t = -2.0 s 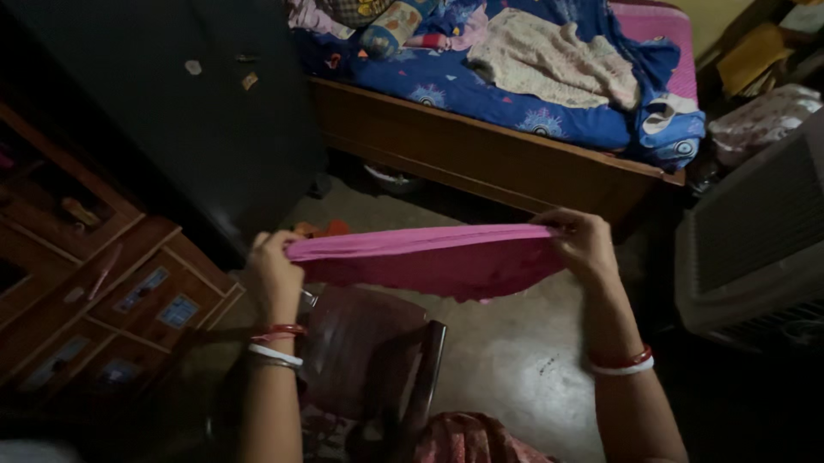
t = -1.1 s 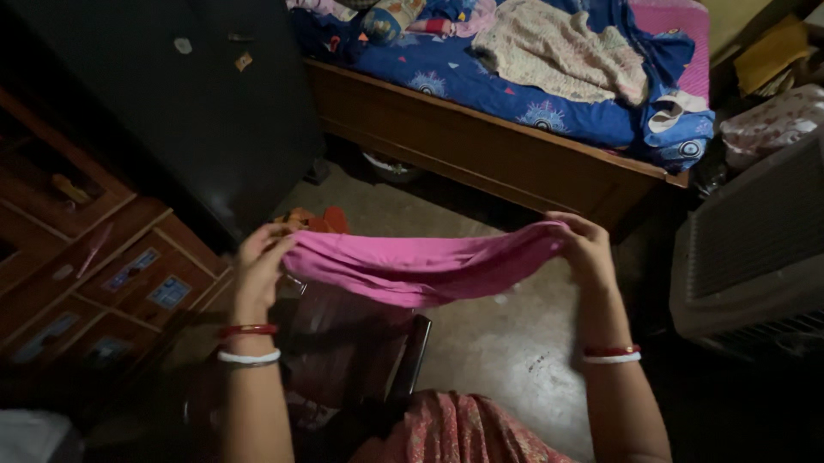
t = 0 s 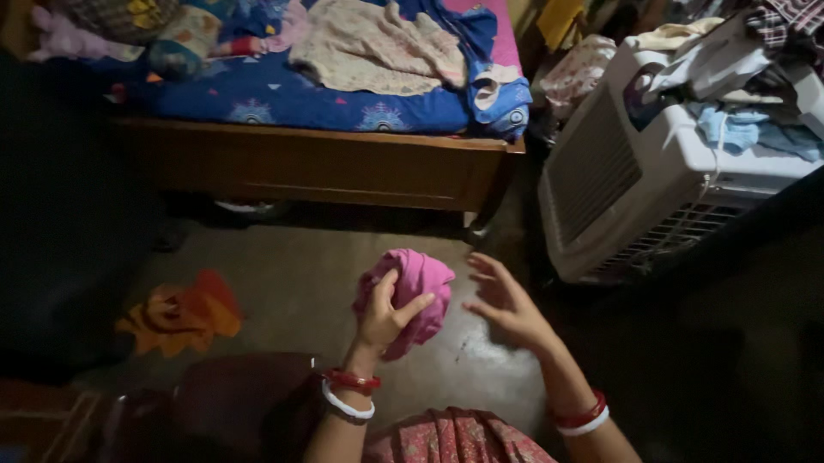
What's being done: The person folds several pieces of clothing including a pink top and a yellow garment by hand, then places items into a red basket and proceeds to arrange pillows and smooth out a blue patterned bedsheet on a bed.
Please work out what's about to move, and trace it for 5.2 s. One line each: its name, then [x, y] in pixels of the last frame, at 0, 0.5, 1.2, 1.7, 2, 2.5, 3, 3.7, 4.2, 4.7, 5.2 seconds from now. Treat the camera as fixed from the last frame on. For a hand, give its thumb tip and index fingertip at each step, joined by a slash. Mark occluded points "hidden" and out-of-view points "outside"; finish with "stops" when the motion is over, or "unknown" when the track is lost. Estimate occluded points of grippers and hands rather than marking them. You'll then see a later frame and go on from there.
pink garment: [409, 298] [487, 249] [559, 159] [822, 31] [808, 67] outside [823, 67] [823, 67] hidden hidden hidden
maroon striped tie: hidden hidden hidden [728, 47] [728, 47] [728, 47] [740, 7] outside [462, 11] [332, 29] [216, 12]
left hand: [431, 295]/[422, 270] [486, 223]/[487, 229] [571, 134]/[571, 119] [728, 51]/[737, 18] [765, 85]/[773, 52] [734, 61]/[739, 49] outside outside outside [313, 60]/[320, 57] [237, 20]/[219, 11]
right hand: [471, 300]/[478, 255] [505, 246]/[500, 225] [572, 153]/[580, 127] outside [782, 46]/outside [797, 29]/outside [758, 36]/[783, 9] outside [495, 55]/[479, 58] outside outside

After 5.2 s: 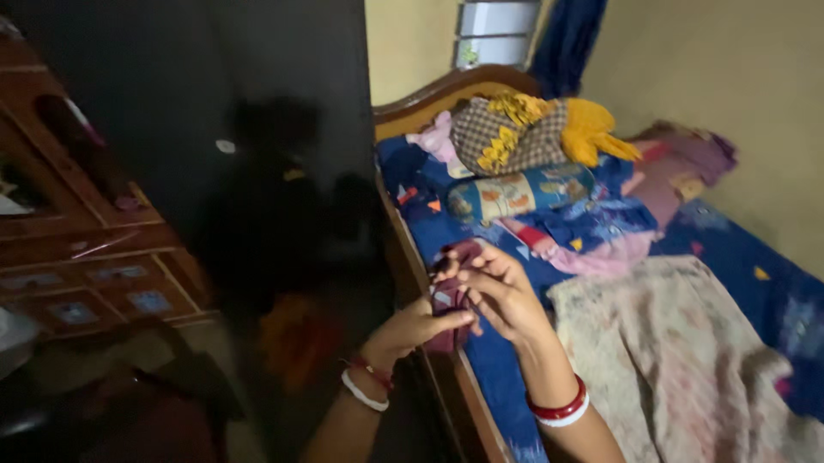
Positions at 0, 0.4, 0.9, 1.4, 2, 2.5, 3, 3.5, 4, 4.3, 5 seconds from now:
maroon striped tie: [451, 296] [385, 176] [297, 80] outside outside hidden hidden hidden hidden hidden hidden
left hand: [465, 316]/[472, 288] [371, 183]/[382, 160] [284, 61]/[300, 48] outside outside outside outside outside [318, 31]/[325, 9] [368, 121]/[375, 118] [472, 248]/[478, 253]
right hand: [460, 281]/[451, 262] [425, 201]/[431, 176] [314, 121]/[298, 100] [278, 36]/[272, 18] outside outside outside outside [381, 45]/[386, 14] [511, 212]/[521, 202] [569, 380]/[572, 372]

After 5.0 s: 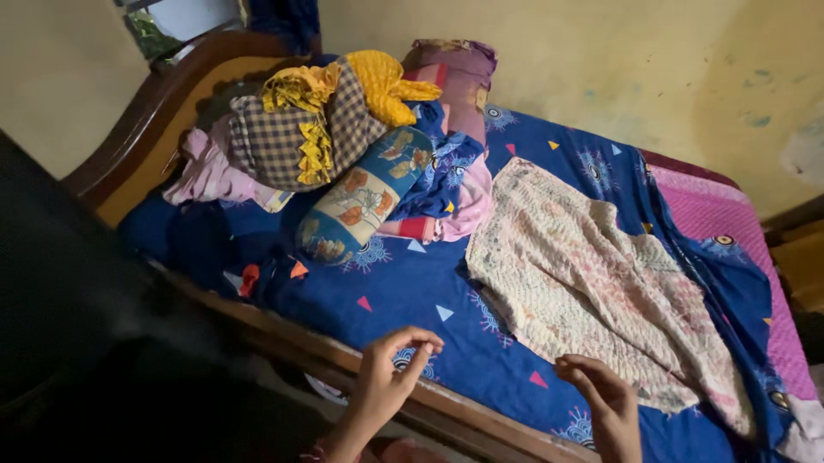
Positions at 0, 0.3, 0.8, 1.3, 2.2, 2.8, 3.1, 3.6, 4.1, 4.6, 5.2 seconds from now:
yellow crinkled scarf: [386, 87] [386, 87] [386, 87] [386, 87] [380, 102] [489, 275] [504, 391] outside outside outside outside
left hand: [428, 346]/[435, 344] [395, 305]/[403, 307] [315, 217]/[326, 222] [319, 159]/[329, 164] [329, 193]/[336, 196] [395, 237]/[402, 239] [467, 362]/[498, 329] outside outside outside outside
right hand: [576, 374]/[567, 361] [532, 334]/[524, 325] [432, 244]/[428, 242] [386, 165]/[385, 160] [396, 182]/[397, 183] [593, 315]/[607, 306] [579, 431]/[595, 420] outside outside outside outside

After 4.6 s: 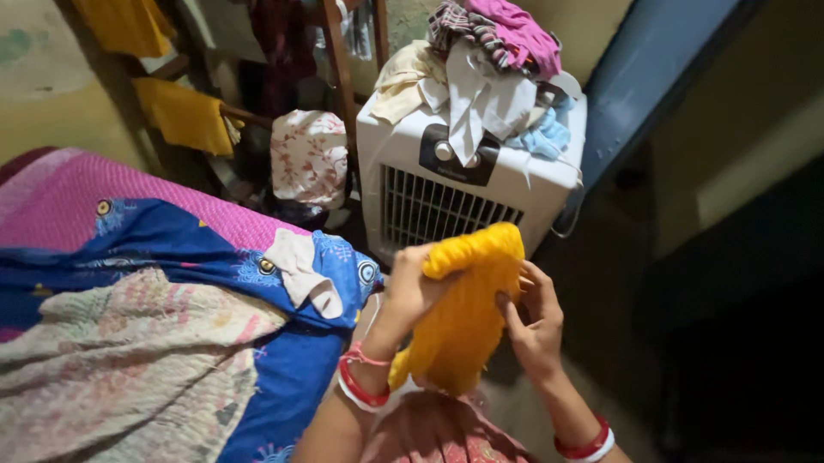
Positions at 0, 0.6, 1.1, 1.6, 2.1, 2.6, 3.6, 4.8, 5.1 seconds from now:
yellow crinkled scarf: [463, 302] [454, 126] [316, 78] [173, 37] outside [126, 10] outside hidden hidden
left hand: [463, 268]/[464, 251] [449, 126]/[439, 104] [342, 123]/[332, 77] [228, 117]/[189, 97] [205, 84]/[169, 63] [209, 78]/[179, 54] [163, 97]/[149, 86] outside outside
right hand: [499, 301]/[513, 266] [429, 228]/[418, 197] [314, 137]/[306, 105] [174, 72]/[162, 47] [78, 32]/[64, 12] [120, 6]/outside [159, 97]/[146, 91] outside outside

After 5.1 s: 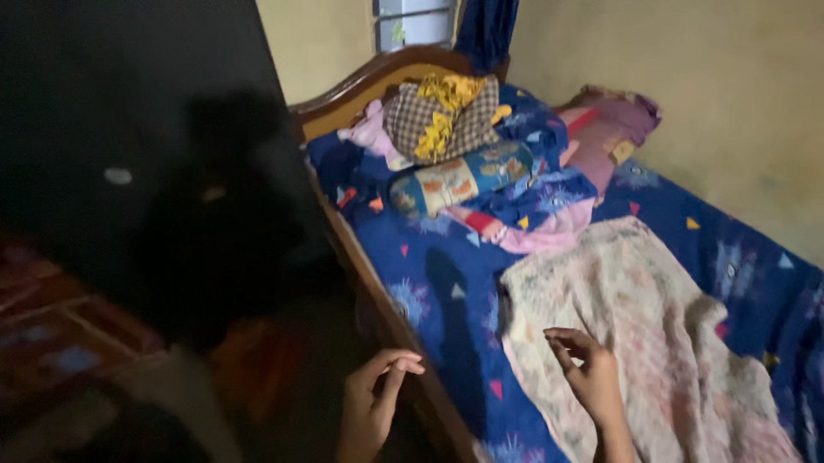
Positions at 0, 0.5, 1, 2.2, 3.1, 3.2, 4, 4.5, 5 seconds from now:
plain yellow pants: [455, 87] [455, 87] [455, 87] [454, 85] [495, 116] [505, 117] [520, 280] [420, 398] outside
yellow printed garment: [435, 129] [435, 129] [435, 129] [435, 129] [451, 127] [459, 143] [434, 222] stops
brown checkered cloth: [438, 122] [438, 122] [438, 122] [429, 146] [405, 146] [402, 155] [448, 140] [448, 140] hidden
left hand: [402, 358]/[416, 357] [424, 235]/[430, 237] [398, 149]/[405, 154] [435, 126]/[432, 108] [432, 148]/[434, 129] [435, 160]/[440, 147] [466, 257]/[458, 284] [479, 315]/[503, 334] [414, 417]/[445, 439]
right hand: [554, 342]/[550, 332] [513, 246]/[512, 240] [476, 209]/[477, 203] [453, 99]/[466, 89] [511, 152]/[510, 149] [522, 161]/[526, 159] [513, 292]/[547, 300] outside outside

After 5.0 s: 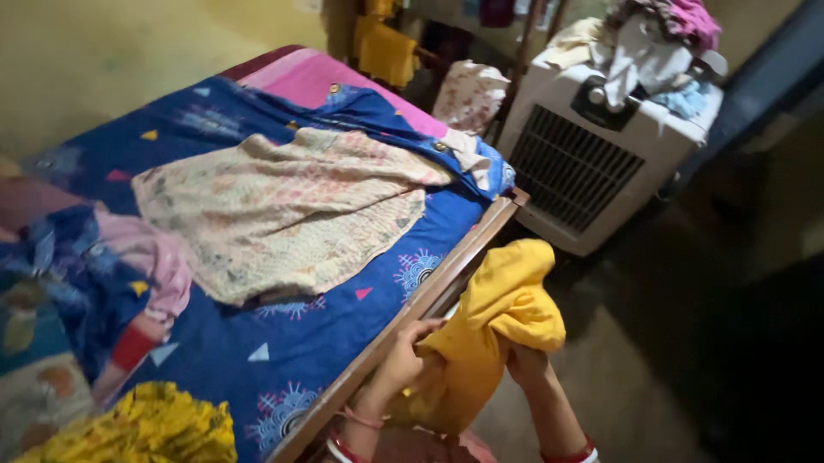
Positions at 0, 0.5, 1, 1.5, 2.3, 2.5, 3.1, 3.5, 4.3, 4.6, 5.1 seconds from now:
plain yellow pants: [489, 332] [484, 291] [485, 321] [548, 324] [591, 303] [583, 277] [608, 242] [623, 292] [625, 217] [655, 146] [655, 84]
left hand: [448, 358]/[453, 325] [464, 336]/[473, 298] [486, 298]/[515, 291] [521, 264]/[536, 260] [610, 272]/[608, 258] [606, 286]/[632, 259] [561, 288]/[582, 297] [550, 346]/[568, 357] [585, 184]/[598, 200] [637, 133]/[638, 84] [678, 87]/[665, 77]
right hand: [499, 325]/[499, 295] [480, 355]/[496, 293] [539, 319]/[547, 296] [633, 292]/[647, 277] [632, 248]/[633, 231] [642, 232]/[657, 205] [746, 153]/[728, 143] [759, 149]/[746, 130] [662, 227]/[664, 216] [666, 159]/[669, 150] [697, 86]/[715, 64]

